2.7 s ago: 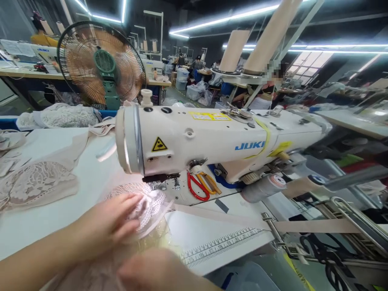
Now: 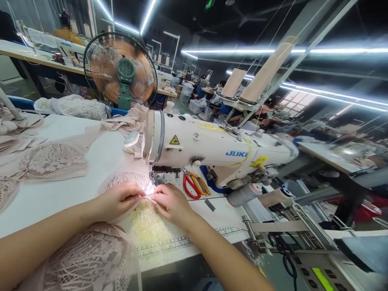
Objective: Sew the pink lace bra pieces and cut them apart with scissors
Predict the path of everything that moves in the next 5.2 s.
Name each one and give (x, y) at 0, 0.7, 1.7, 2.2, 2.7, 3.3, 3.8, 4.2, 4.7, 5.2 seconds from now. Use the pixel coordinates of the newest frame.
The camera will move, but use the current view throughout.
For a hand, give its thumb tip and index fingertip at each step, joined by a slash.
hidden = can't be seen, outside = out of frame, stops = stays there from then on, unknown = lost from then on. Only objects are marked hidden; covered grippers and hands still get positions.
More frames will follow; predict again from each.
pink lace bra piece: (112, 226) (115, 235) (115, 202) (113, 195) (112, 203) (121, 198) (125, 211) (126, 209) (128, 208) (129, 206)
left hand: (141, 196)/(145, 200) (139, 218)/(152, 217) (136, 187)/(149, 191) (140, 179)/(148, 180) (134, 184)/(138, 187) (131, 173)/(122, 179) (136, 198)/(142, 197) (137, 194)/(148, 190) (142, 190)/(147, 191) (141, 189)/(147, 191)
right hand: (156, 202)/(153, 204) (155, 218)/(150, 212) (145, 209)/(149, 195) (146, 210)/(148, 194) (151, 213)/(149, 201) (135, 218)/(134, 221) (156, 212)/(149, 202) (157, 209)/(152, 199) (158, 206)/(152, 195) (158, 206)/(153, 199)

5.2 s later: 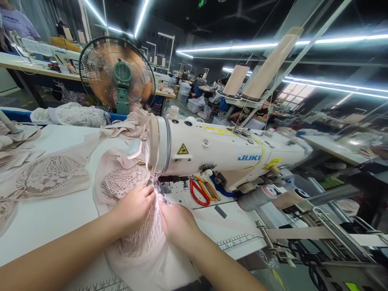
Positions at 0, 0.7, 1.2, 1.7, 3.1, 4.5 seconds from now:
pink lace bra piece: (135, 220) (143, 208) (139, 203) (137, 199) (138, 184) (131, 167)
left hand: (147, 200)/(153, 201) (134, 226)/(144, 206) (119, 215)/(129, 186) (126, 196)/(131, 173) (153, 259)/(160, 243) (147, 206)/(158, 208)
right hand: (166, 218)/(160, 209) (175, 234)/(165, 225) (175, 226)/(160, 210) unknown

